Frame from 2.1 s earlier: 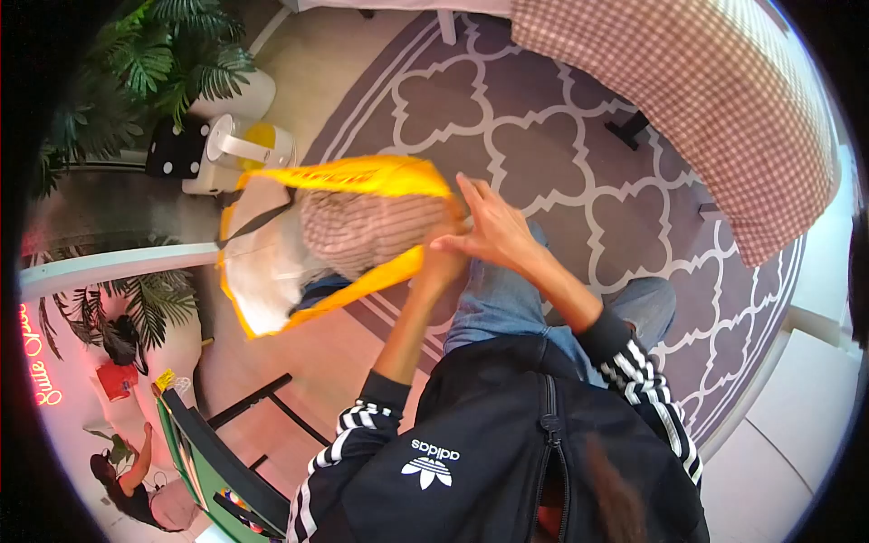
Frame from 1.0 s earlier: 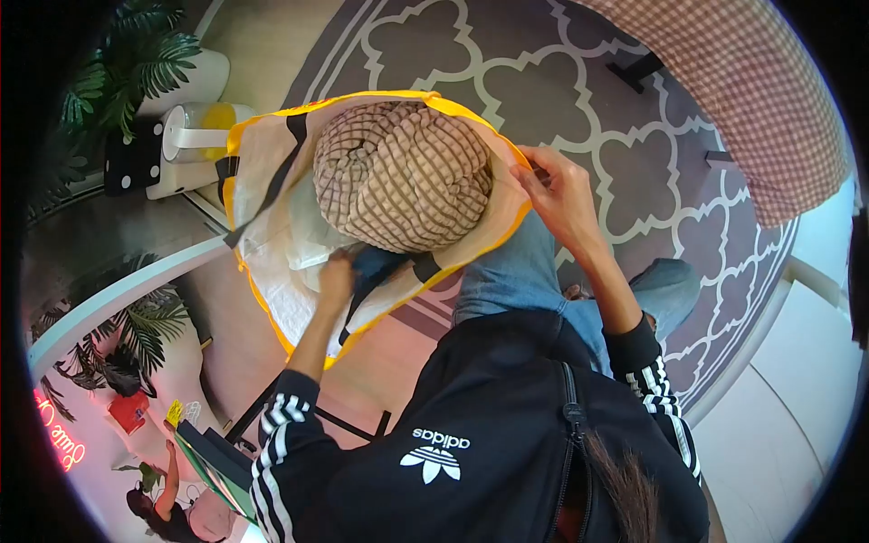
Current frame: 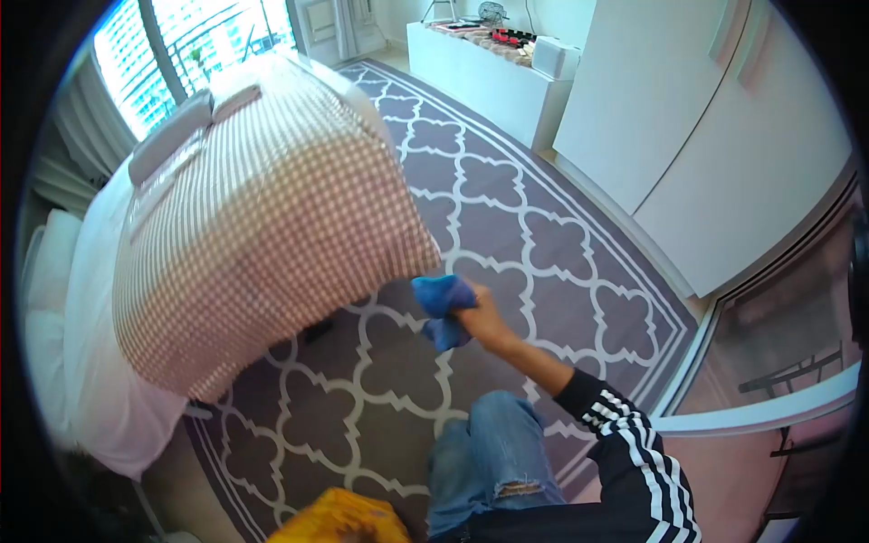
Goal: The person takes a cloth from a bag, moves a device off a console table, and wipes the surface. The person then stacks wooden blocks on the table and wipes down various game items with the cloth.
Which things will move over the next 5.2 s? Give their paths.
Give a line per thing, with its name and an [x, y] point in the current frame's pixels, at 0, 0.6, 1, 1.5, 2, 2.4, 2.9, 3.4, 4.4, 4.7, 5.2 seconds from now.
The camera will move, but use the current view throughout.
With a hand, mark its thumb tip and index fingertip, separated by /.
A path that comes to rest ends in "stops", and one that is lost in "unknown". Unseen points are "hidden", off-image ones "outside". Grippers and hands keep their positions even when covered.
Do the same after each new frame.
blue cloth: [443, 307] [535, 192] [542, 148] [516, 82] [551, 60] [568, 50] [581, 43] [594, 82] [479, 160] [472, 177] [546, 91]
black phone: hidden hidden [565, 61] [565, 61] [565, 61] [565, 61] [565, 61] [565, 61] [495, 161] [501, 193] [515, 209]
left hand: [382, 489]/[382, 485] [313, 140]/[296, 131] [341, 107]/[317, 98] [466, 36]/[457, 42] [454, 13]/[446, 20] [435, 7]/[429, 13] [480, 27]/[480, 24] [484, 41]/[486, 36] [485, 42]/[487, 39] [485, 37]/[486, 33] [530, 48]/[539, 39]
right hand: [450, 311]/[439, 294] [539, 227]/[550, 197] [547, 168]/[545, 161] [519, 84]/[524, 100] [499, 15]/[509, 25] [483, 9]/[481, 18] [577, 40]/[582, 42] [586, 78]/[590, 82] [493, 152]/[495, 160] [482, 180]/[478, 181] [558, 69]/[568, 70]

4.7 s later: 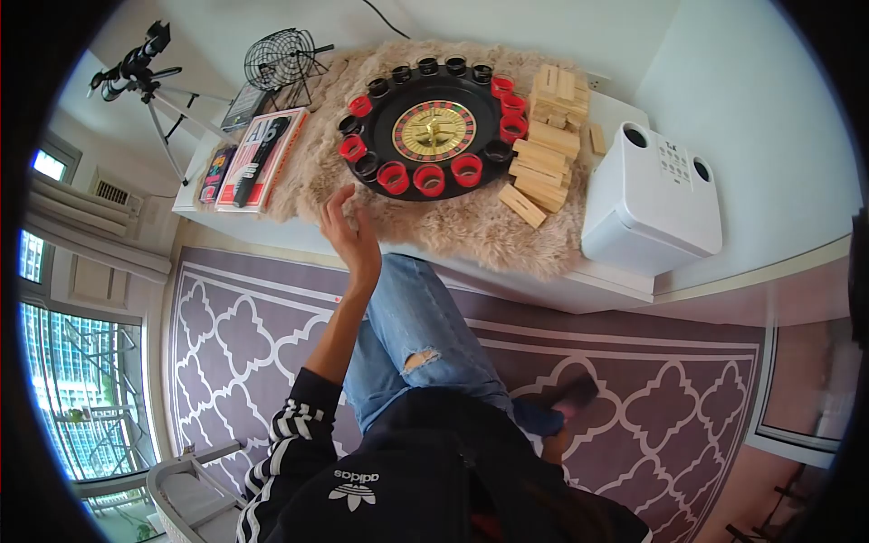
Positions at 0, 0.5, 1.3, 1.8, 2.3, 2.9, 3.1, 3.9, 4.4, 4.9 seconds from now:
blue cloth: [538, 417] [656, 335] [606, 412] [328, 396] [336, 407] [601, 304] [611, 288] [653, 171] [614, 101] [604, 89]
black phone: [576, 396] [609, 411] [656, 432] [656, 432] [656, 432] [656, 432] [656, 432] hidden hidden hidden
white box-shaped device: [652, 201] [652, 201] [595, 273] [285, 371] [306, 393] [321, 385] stops
left hand: [360, 204]/[352, 188] [609, 262]/[600, 179] [518, 352]/[498, 259] [302, 413]/[286, 402] [320, 430]/[306, 426] [317, 205]/[298, 208] [314, 201]/[305, 200] [369, 191]/[324, 188] [602, 126]/[601, 104] [601, 118]/[598, 105]
right hand: [559, 422]/[552, 419] [699, 312]/[710, 293] [668, 353]/[691, 287] [302, 381]/[299, 338] [318, 395]/[313, 374] [648, 270]/[651, 272] [656, 242]/[651, 244] [666, 130]/[674, 124] [621, 104]/[623, 85] [605, 90]/[606, 74]

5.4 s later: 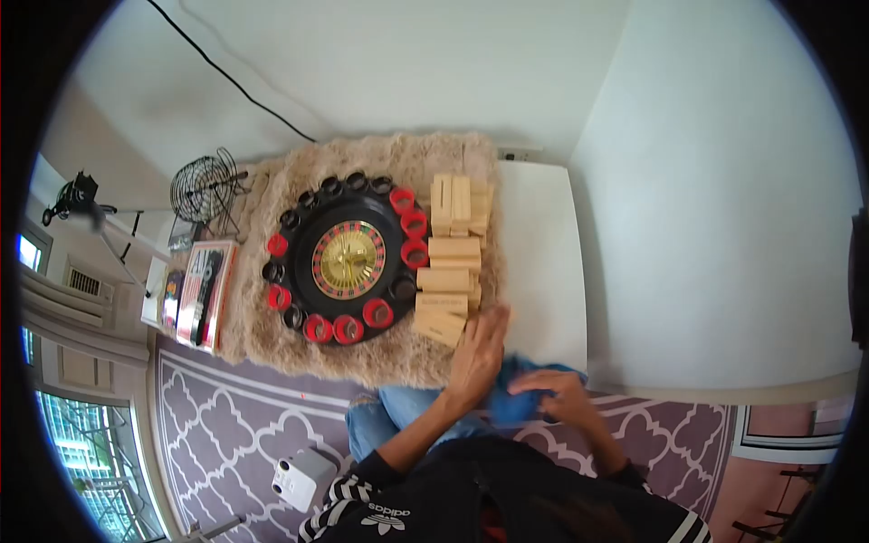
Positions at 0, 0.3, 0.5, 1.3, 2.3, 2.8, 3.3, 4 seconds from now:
blue cloth: [523, 390] [518, 123] [498, 137] [544, 146] [525, 299] [540, 322] [531, 179] [456, 432]
single wooden block: hidden hidden hidden hidden [480, 278] [490, 325] [502, 341] [331, 414]
left hand: [497, 339]/[503, 301] [499, 342]/[510, 308] [500, 342]/[510, 307] [501, 341]/[509, 309] [471, 311]/[487, 285] [489, 352]/[502, 332] [498, 363]/[511, 346] [340, 428]/[338, 421]
right hand: [536, 399]/[518, 381] [519, 142]/[508, 126] [505, 151]/[492, 146] [543, 147]/[540, 139] [468, 306]/[493, 272] [566, 332]/[550, 307] [520, 169]/[522, 151] [487, 395]/[482, 381]

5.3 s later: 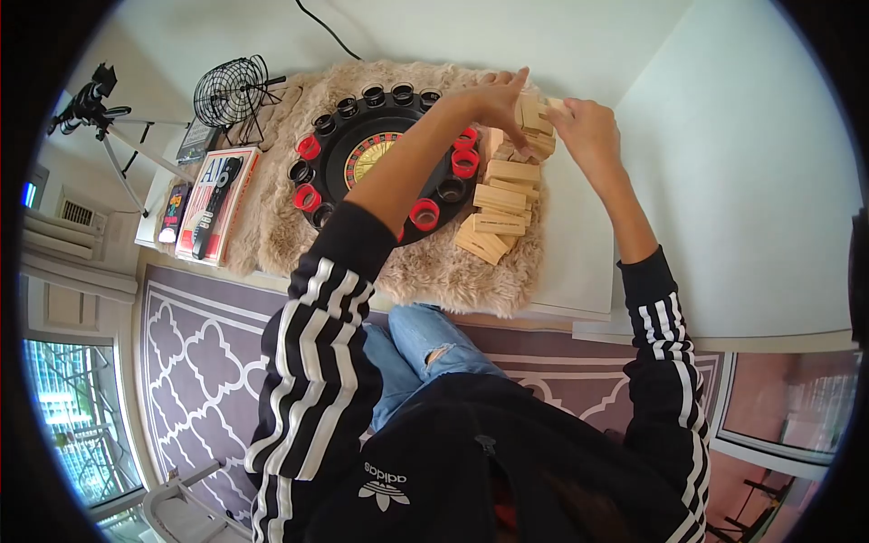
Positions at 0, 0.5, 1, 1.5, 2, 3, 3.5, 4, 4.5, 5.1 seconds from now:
wooden block tower: [532, 125] [532, 125] [532, 125] [532, 125] [515, 125] [522, 127] [556, 133] [581, 132] [572, 126] [575, 119]
left hand: [521, 157]/[519, 67] [518, 152]/[528, 106] [511, 154]/[526, 110] [516, 146]/[502, 67] [489, 73]/[526, 103] [507, 73]/[541, 117] [533, 75]/[567, 118] [562, 79]/[593, 117] [527, 59]/[556, 92] [549, 64]/[576, 98]
right hand: [552, 111]/[565, 116] [546, 146]/[552, 123] [527, 154]/[536, 95] [571, 141]/[529, 126] [559, 105]/[510, 120] [551, 96]/[505, 113] [588, 96]/[544, 111] [607, 98]/[572, 111] [618, 157]/[609, 156] [582, 167]/[563, 151]

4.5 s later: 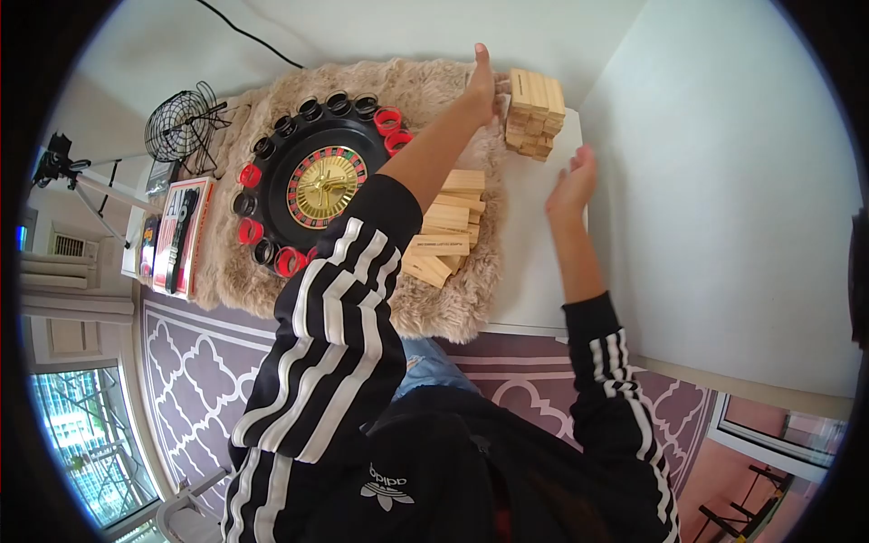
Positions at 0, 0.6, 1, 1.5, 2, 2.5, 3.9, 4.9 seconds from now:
wooden block tower: [534, 114] [536, 106] [535, 108] [540, 109] [536, 103] [535, 94] stops
left hand: [474, 44]/[516, 77] [501, 45]/[540, 80] [493, 34]/[522, 53] [507, 40]/[528, 59] [489, 71]/[538, 93] [508, 34]/[503, 41] [529, 117]/[528, 63] [522, 130]/[526, 81]
right hand: [589, 148]/[582, 145] [546, 162]/[522, 145] [603, 104]/[579, 96] [593, 76]/[556, 72] [585, 107]/[538, 103] [576, 82]/[571, 67] [541, 110]/[547, 60] [528, 134]/[538, 90]

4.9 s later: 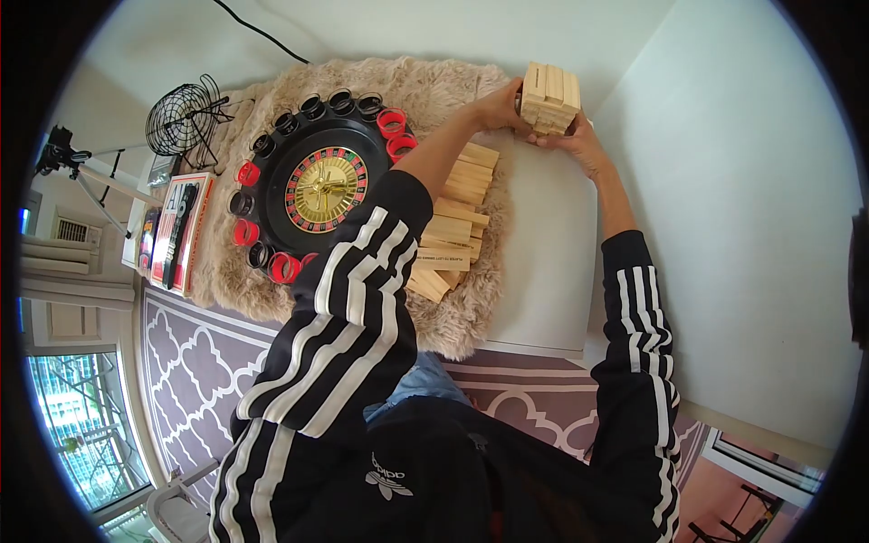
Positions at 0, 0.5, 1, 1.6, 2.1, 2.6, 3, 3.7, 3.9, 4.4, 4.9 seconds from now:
row of wooden blocks: [470, 174] [470, 174] [470, 174] [470, 174] [457, 191] [533, 231] [535, 261] [533, 252] [527, 263] [528, 259] [523, 268]
left hand: [533, 138]/[539, 87] [527, 145]/[547, 86] [527, 149]/[544, 90] [482, 141]/[501, 88] [443, 204]/[480, 140] [562, 208]/[555, 188] [551, 246]/[547, 231] [545, 237]/[536, 225] [541, 244]/[535, 232] [540, 240]/[526, 226] [521, 265]/[501, 245]
right hand: [540, 143]/[551, 97] [540, 152]/[553, 95] [539, 155]/[548, 101] [572, 149]/[604, 123] [470, 200]/[481, 146] [535, 231]/[565, 200] [561, 252]/[568, 238] [572, 229]/[581, 216] [560, 243]/[568, 230] [561, 249]/[566, 236] [540, 257]/[557, 227]

